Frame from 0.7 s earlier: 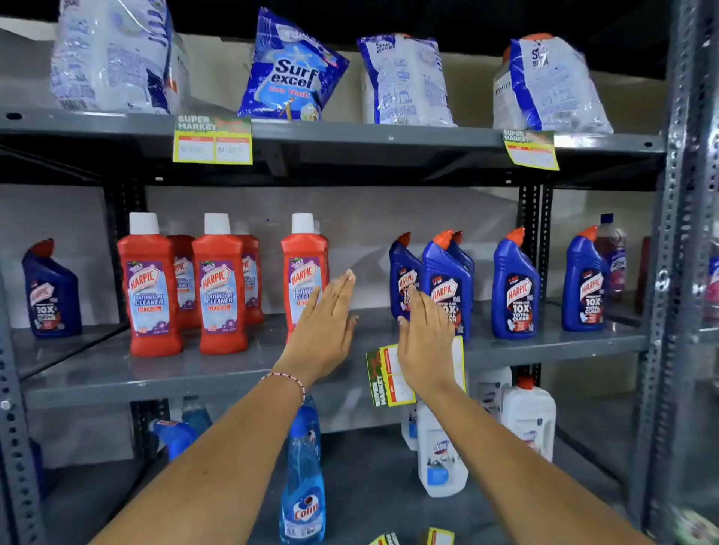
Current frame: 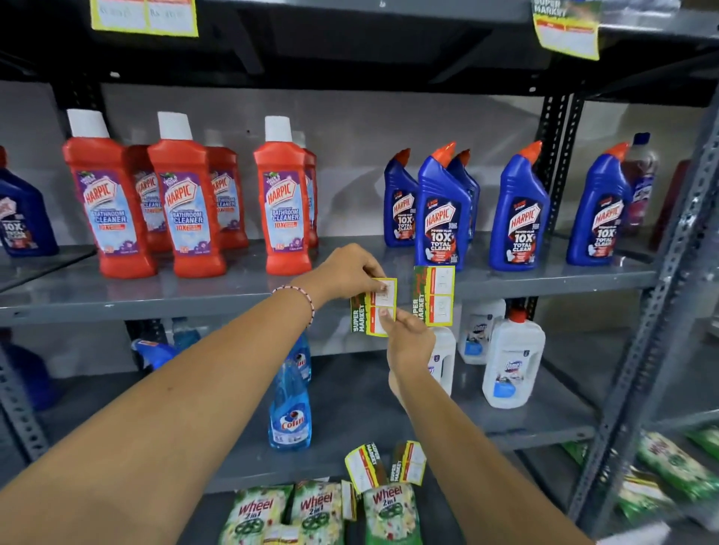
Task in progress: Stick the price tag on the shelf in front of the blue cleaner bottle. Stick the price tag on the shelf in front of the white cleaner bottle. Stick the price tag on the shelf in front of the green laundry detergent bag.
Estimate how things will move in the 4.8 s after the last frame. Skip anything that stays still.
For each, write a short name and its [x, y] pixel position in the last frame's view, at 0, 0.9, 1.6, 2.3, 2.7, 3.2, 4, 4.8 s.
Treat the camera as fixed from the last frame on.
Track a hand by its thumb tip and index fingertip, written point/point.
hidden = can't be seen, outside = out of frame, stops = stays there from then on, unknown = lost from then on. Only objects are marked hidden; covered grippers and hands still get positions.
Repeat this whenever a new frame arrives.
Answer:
yellow and green price tag: [374, 307] [341, 312] [190, 324] stops
yellow and green price tag: [434, 296] [434, 296] [434, 296] [434, 296] [431, 297] [443, 316] [533, 300] [529, 301]
left hand: [384, 288]/[384, 284] [306, 325]/[306, 319] [158, 312]/[156, 320] [197, 318]/[202, 341] [411, 329]/[412, 327] [432, 322]/[433, 324] [522, 280]/[514, 294] [423, 427]/[422, 433]
right hand: [385, 310]/[384, 312] [337, 302]/[342, 298] [198, 303]/[202, 303] [272, 298]/[260, 291] [416, 287]/[407, 256] [450, 301]/[448, 294] [550, 282]/[554, 280] [484, 379]/[489, 378]

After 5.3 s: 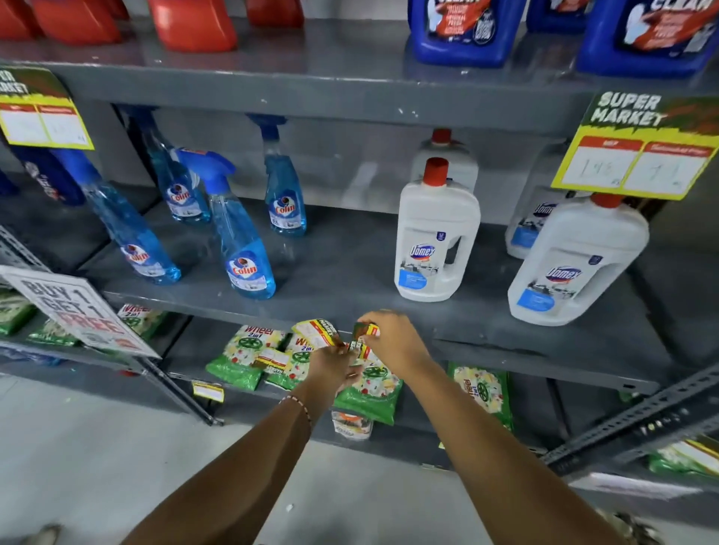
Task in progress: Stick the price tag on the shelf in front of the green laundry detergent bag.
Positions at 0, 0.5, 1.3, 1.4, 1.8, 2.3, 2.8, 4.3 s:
yellow and green price tag: [362, 340] [367, 361] [474, 377] [478, 377] [483, 380] [492, 379] stops
yellow and green price tag: [318, 334] [318, 334] [318, 334] [318, 334] [318, 334] [318, 334] [317, 333] [168, 320]
left hand: [349, 353]/[357, 352] [360, 368]/[355, 371] [477, 364]/[469, 371] [481, 364]/[474, 371] [475, 359]/[466, 376] [343, 364]/[341, 367] [306, 325]/[305, 334] [173, 306]/[166, 314]
right hand: [368, 339]/[358, 327] [368, 348]/[363, 346] [503, 370]/[503, 368] [506, 371]/[506, 371] [512, 368]/[535, 381] [430, 359]/[425, 355] [321, 347]/[319, 346] [198, 310]/[209, 310]

